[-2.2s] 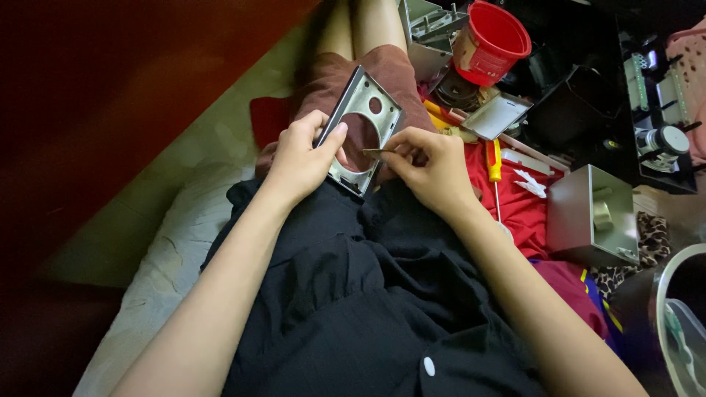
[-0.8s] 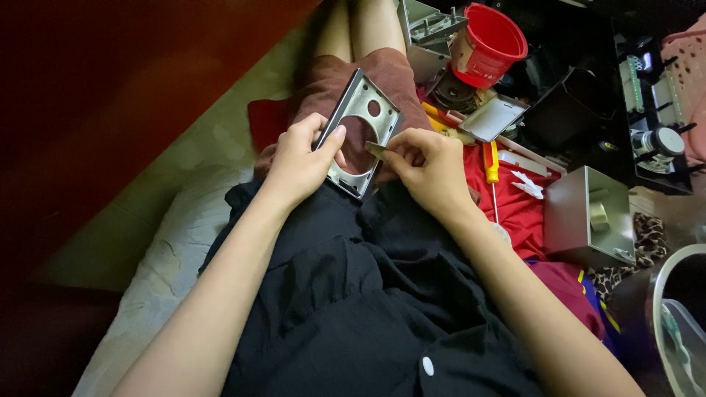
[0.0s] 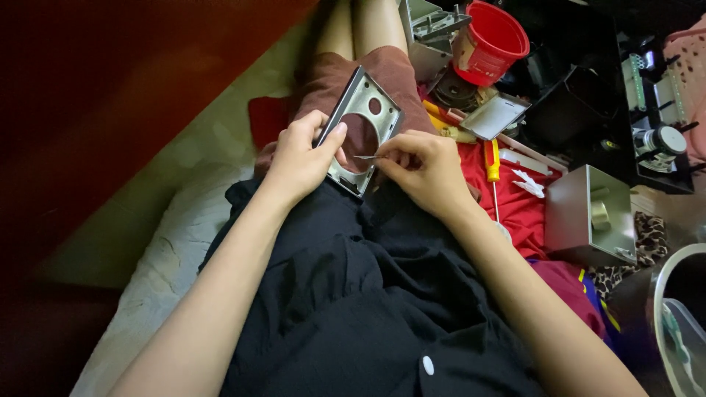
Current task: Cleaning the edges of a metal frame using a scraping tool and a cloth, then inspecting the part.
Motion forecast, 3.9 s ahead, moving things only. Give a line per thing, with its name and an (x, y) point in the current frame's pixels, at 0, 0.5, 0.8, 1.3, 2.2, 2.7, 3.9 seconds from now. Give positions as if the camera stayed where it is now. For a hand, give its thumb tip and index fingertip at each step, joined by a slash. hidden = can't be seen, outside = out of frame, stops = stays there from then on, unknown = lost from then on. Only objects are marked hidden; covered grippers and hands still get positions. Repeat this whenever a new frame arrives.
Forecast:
small flat scraping tool: (365, 157) (366, 157) (380, 144) (365, 156) (366, 156) (372, 148) (366, 134)
right hand: (381, 164)/(377, 157) (382, 163)/(377, 157) (393, 152)/(389, 146) (381, 165)/(380, 158) (382, 163)/(379, 155) (388, 158)/(383, 149) (376, 146)/(378, 139)

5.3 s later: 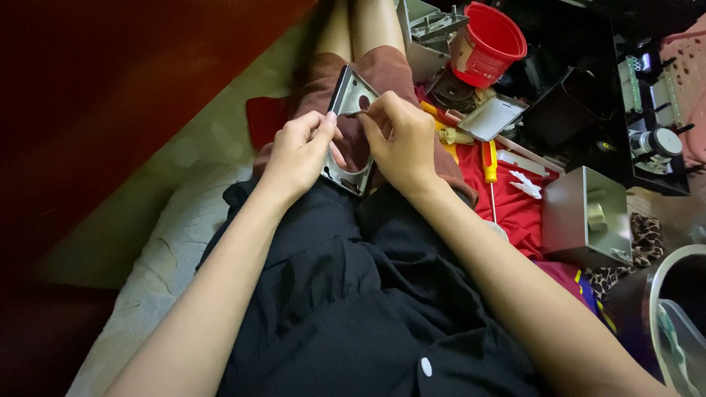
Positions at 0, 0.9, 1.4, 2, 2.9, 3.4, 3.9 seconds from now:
metal frame with two round holes: (354, 112) (360, 111) (370, 71) (376, 76) (375, 77) (372, 75) (380, 84)
small flat scraping tool: (362, 111) (336, 143) (370, 118) (368, 125) (375, 123) stops
left hand: (333, 117)/(341, 142) (326, 117)/(328, 129) (329, 104)/(343, 104) (362, 157)/(355, 102) (364, 162)/(360, 104) (365, 164)/(364, 113) (364, 170)/(367, 117)
right hand: (360, 118)/(369, 119) (338, 153)/(353, 164) (361, 128)/(372, 138) (365, 135)/(376, 132) (372, 131)/(380, 132) stops

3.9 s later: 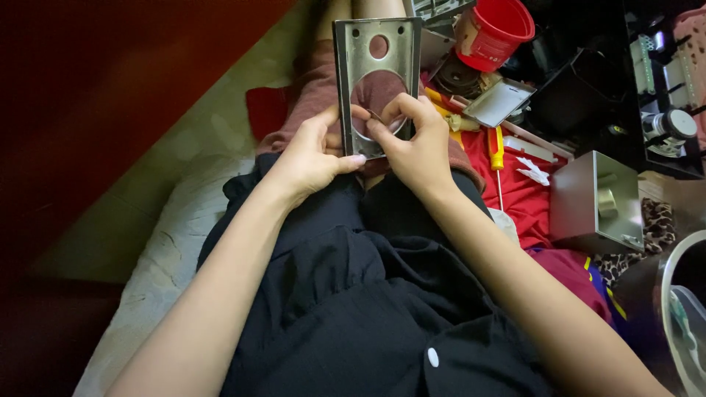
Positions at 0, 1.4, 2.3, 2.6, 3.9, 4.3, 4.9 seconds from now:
metal frame with two round holes: (378, 73) (386, 81) (378, 78) (380, 82) (380, 88) stops
small flat scraping tool: (375, 117) (362, 121) (353, 124) (346, 129) (351, 127) (354, 122) (360, 118)
left hand: (363, 161)/(366, 107) (365, 168)/(368, 105) (354, 160)/(358, 120) (353, 163)/(362, 122) (354, 172)/(360, 140) (359, 170)/(366, 137) (358, 170)/(365, 136)
right hand: (370, 124)/(382, 124) (355, 132)/(370, 127) (356, 124)/(364, 122) (348, 121)/(360, 119) (346, 130)/(364, 128) (348, 126)/(367, 125) (354, 121)/(371, 125)

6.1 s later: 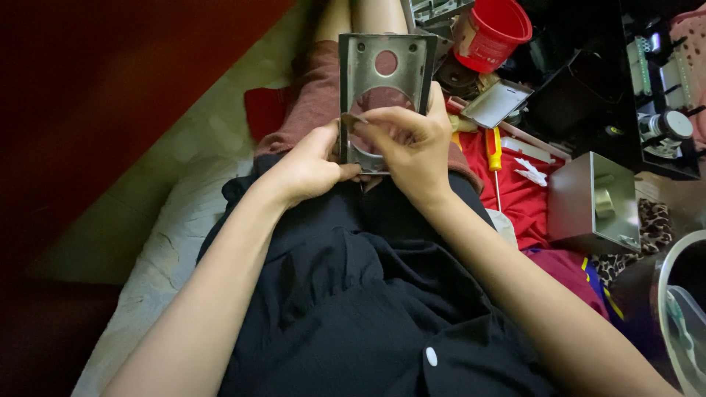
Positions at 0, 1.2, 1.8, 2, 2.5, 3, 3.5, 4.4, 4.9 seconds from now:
small flat scraping tool: (353, 119) (356, 117) (355, 121) (352, 125) (360, 112) (365, 108) (376, 98) stops
right hand: (350, 125)/(359, 116) (357, 121)/(362, 113) (354, 128)/(362, 119) (354, 133)/(359, 124) (362, 117)/(371, 118) (366, 114)/(373, 108) (374, 108)/(383, 103) stops

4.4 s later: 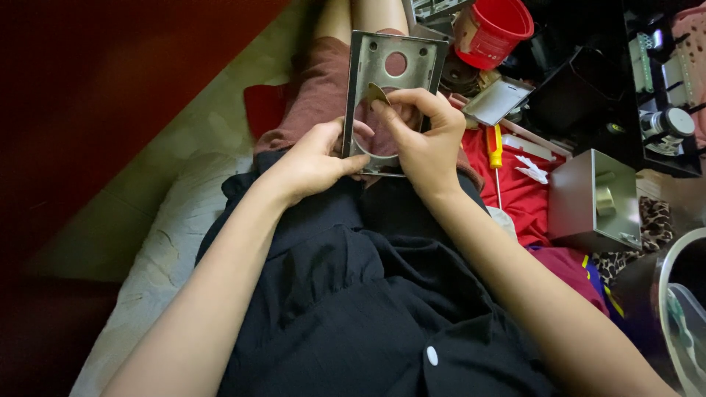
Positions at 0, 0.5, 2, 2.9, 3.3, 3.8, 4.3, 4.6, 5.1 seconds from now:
small flat scraping tool: (376, 94) (375, 96) (356, 115) (359, 107) (355, 115) stops
right hand: (373, 104)/(382, 99) (373, 106)/(384, 102) (349, 119)/(361, 112) (357, 115)/(367, 108) (353, 120)/(362, 110) stops

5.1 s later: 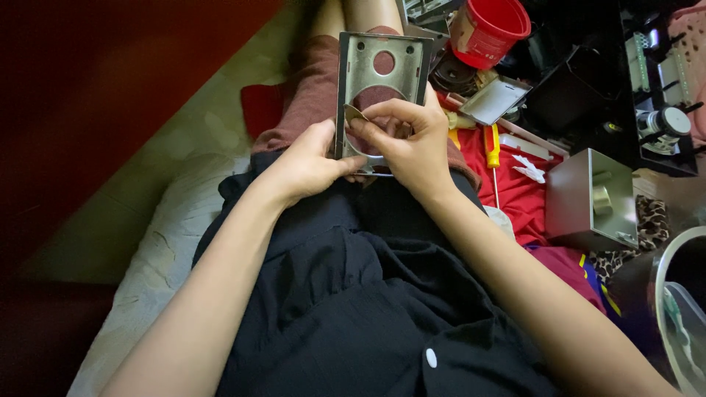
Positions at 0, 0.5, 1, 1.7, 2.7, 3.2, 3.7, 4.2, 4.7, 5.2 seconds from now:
small flat scraping tool: (354, 112) (358, 108) (355, 111) (353, 117) (355, 116) (357, 114) (357, 113) (355, 115) (353, 131) (384, 92)
right hand: (349, 124)/(358, 114) (354, 117)/(362, 109) (353, 120)/(362, 114) (349, 124)/(358, 118) (351, 123)/(359, 117) (353, 119)/(362, 114) (354, 120)/(363, 113) (350, 120)/(358, 109) (358, 144)/(363, 135) (388, 101)/(397, 98)

